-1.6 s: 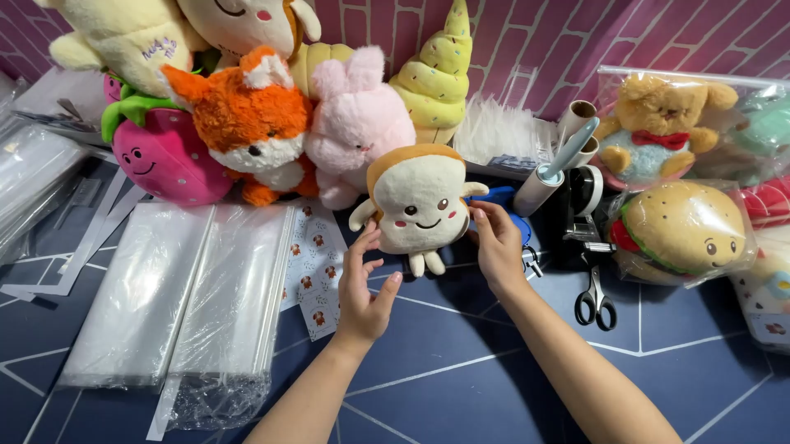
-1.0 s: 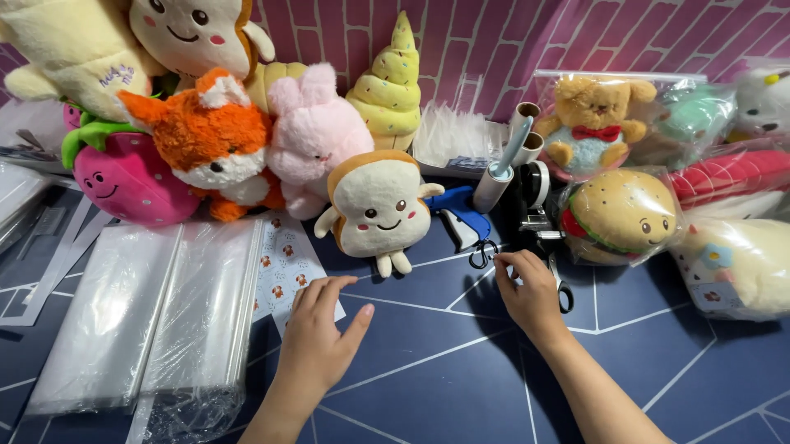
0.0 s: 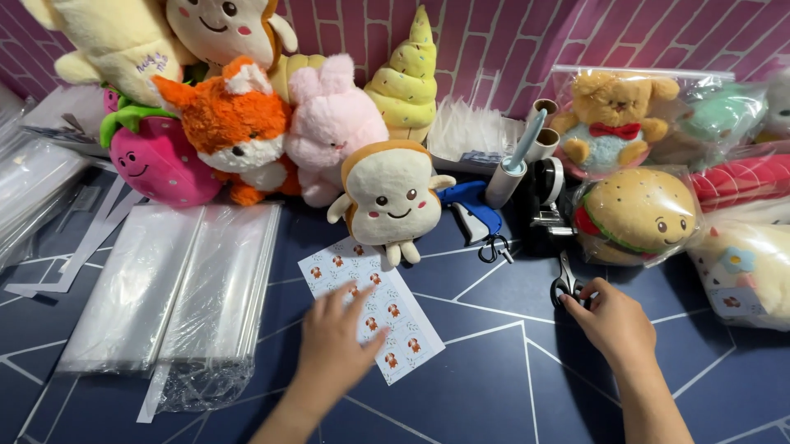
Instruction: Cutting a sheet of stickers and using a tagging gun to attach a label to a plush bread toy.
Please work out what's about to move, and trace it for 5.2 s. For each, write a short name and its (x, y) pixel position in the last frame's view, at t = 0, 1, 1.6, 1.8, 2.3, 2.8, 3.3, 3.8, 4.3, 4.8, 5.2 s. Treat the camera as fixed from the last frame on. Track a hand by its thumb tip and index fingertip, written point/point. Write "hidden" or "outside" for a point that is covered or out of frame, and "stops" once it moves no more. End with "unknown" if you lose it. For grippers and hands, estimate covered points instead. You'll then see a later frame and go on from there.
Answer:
light blue puppy sticker sheet: (374, 308) (364, 325) (317, 293) (400, 283) (439, 254) (371, 205) (390, 222) stops
black-handled scissors: (567, 281) (586, 292) (660, 344) (561, 315) (529, 306) (503, 323) (480, 357) stops
left hand: (388, 329)/(372, 286) (337, 303)/(324, 252) (257, 289)/(240, 255) (343, 264)/(333, 242) (419, 307)/(417, 269) (362, 271)/(360, 280) (371, 284)/(371, 264) (378, 289)/(379, 264) stops
right hand: (565, 296)/(582, 309) (595, 315)/(600, 324) (613, 380)/(644, 330) (532, 343)/(541, 312) (496, 313)/(525, 301) (491, 354)/(496, 346) (473, 393)/(490, 384) stops

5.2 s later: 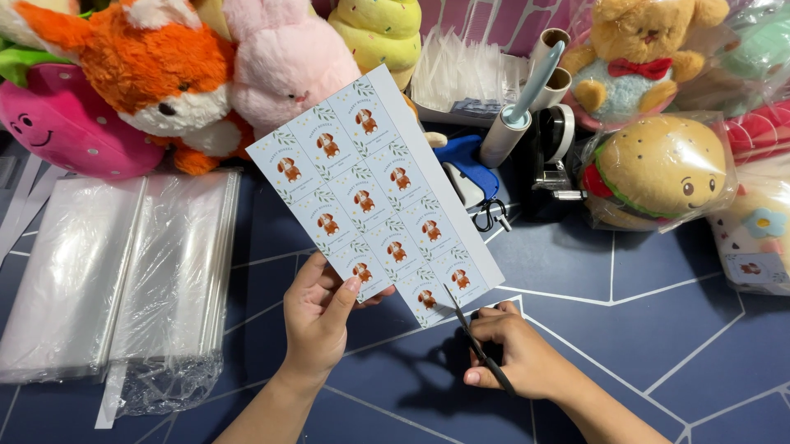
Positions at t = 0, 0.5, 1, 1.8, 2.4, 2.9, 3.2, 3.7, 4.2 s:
right hand: (466, 381)/(486, 367) (466, 381)/(486, 365) (466, 381)/(486, 365) (466, 382)/(486, 366) (463, 376)/(489, 364) (461, 374)/(502, 356) (466, 381)/(490, 369) (463, 376)/(501, 357) (459, 372)/(502, 357)

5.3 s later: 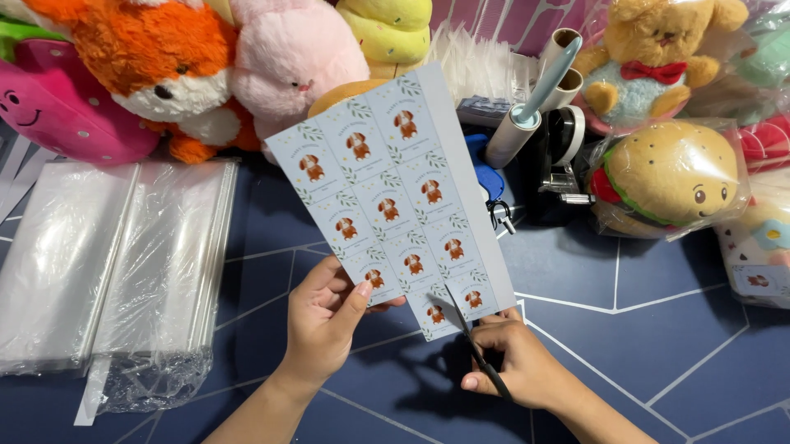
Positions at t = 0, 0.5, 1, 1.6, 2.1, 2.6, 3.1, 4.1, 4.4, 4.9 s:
light blue puppy sticker sheet: (396, 201) (401, 201) (400, 201) (399, 199) (400, 200) (406, 203) (422, 214) (417, 215) (413, 217) (396, 240)
left hand: (368, 285)/(376, 261) (374, 287)/(383, 263) (374, 286)/(384, 268) (373, 285)/(383, 267) (375, 286)/(383, 266) (380, 289)/(388, 263) (391, 298)/(401, 277) (390, 296)/(394, 267) (386, 298)/(387, 260) (365, 290)/(373, 297)
right hand: (463, 386)/(493, 371) (462, 379)/(491, 367) (463, 374)/(497, 363) (461, 370)/(501, 358) (457, 367)/(501, 359) (465, 373)/(501, 359) (462, 367)/(498, 364) (459, 363)/(508, 353) (459, 366)/(509, 354) (468, 377)/(512, 356)

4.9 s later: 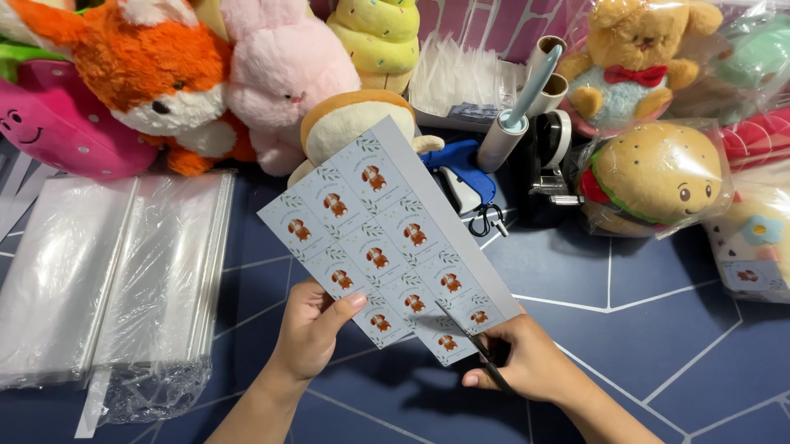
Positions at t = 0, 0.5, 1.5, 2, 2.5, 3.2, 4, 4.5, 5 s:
light blue puppy sticker sheet: (389, 244) (373, 220) (392, 221) (425, 255) (428, 262) stops
black-handled scissors: (476, 348) (568, 309) (568, 284) (504, 324) stops
left hand: (360, 294)/(367, 301) (369, 283)/(370, 259) (328, 267)/(331, 232) (356, 291)/(368, 262) (362, 296)/(374, 271) (362, 298)/(373, 282) stops
right hand: (463, 378)/(507, 357) (514, 328)/(516, 302) (545, 312)/(518, 292) (476, 347)/(486, 344) (479, 342)/(489, 344) (479, 342)/(489, 346) (477, 338)/(492, 345) (474, 333)/(475, 337) (474, 331)/(479, 337)

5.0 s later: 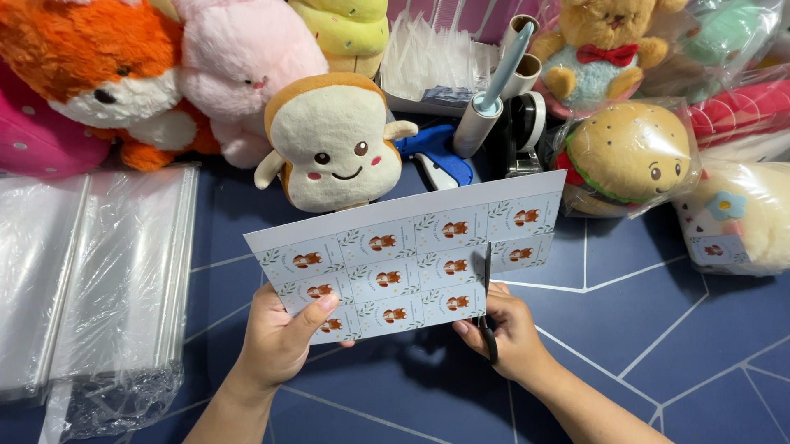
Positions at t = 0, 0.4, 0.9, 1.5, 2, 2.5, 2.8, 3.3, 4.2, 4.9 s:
light blue puppy sticker sheet: (402, 257) (401, 257) (421, 276) (421, 275) (420, 274) (419, 273) (404, 262) (342, 321) (243, 255) (219, 219)
black-handled scissors: (486, 308) (485, 308) (496, 308) (494, 307) (495, 305) (496, 306) (491, 310) (577, 268) (578, 244) (579, 243)
left hand: (335, 296)/(346, 274) (335, 295)/(346, 277) (348, 302)/(362, 281) (349, 302)/(365, 283) (349, 303)/(365, 288) (348, 303)/(362, 288) (337, 295)/(348, 271) (261, 325)/(275, 257) (292, 304)/(268, 262) (285, 265)/(259, 226)
right hand: (456, 321)/(461, 327) (451, 319)/(449, 318) (468, 332)/(455, 324) (468, 331)/(461, 327) (467, 329)/(464, 326) (467, 331)/(462, 326) (465, 338)/(449, 308) (521, 285)/(526, 259) (539, 259)/(542, 259) (535, 259)/(532, 252)

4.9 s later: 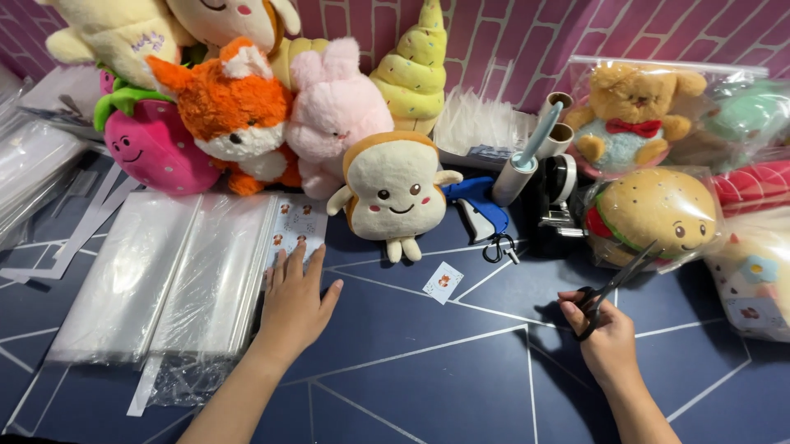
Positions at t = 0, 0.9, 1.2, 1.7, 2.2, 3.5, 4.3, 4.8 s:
light blue puppy sticker sheet: (294, 237) (287, 263) stops
black-handled scissors: (607, 291) (618, 265) (652, 278) (552, 333) (544, 300) (553, 329) (571, 321) (554, 325)
small single puppy label: (443, 282) (443, 282) (443, 282) (443, 282) (443, 282) (443, 282) (433, 293) (424, 297)
left hand: (339, 283)/(321, 247) (359, 288)/(343, 255) (391, 296)/(379, 263) (392, 301)/(394, 277) (396, 305)/(398, 281) (428, 341)/(436, 305) (424, 335)/(430, 304) (413, 320)/(421, 296)
right hand: (564, 303)/(562, 297) (601, 315)/(585, 276) (622, 312)/(606, 304) (632, 318)/(602, 348) (556, 348)/(583, 310) (547, 377)/(580, 377) (597, 350)/(594, 362) (566, 360)/(583, 367)

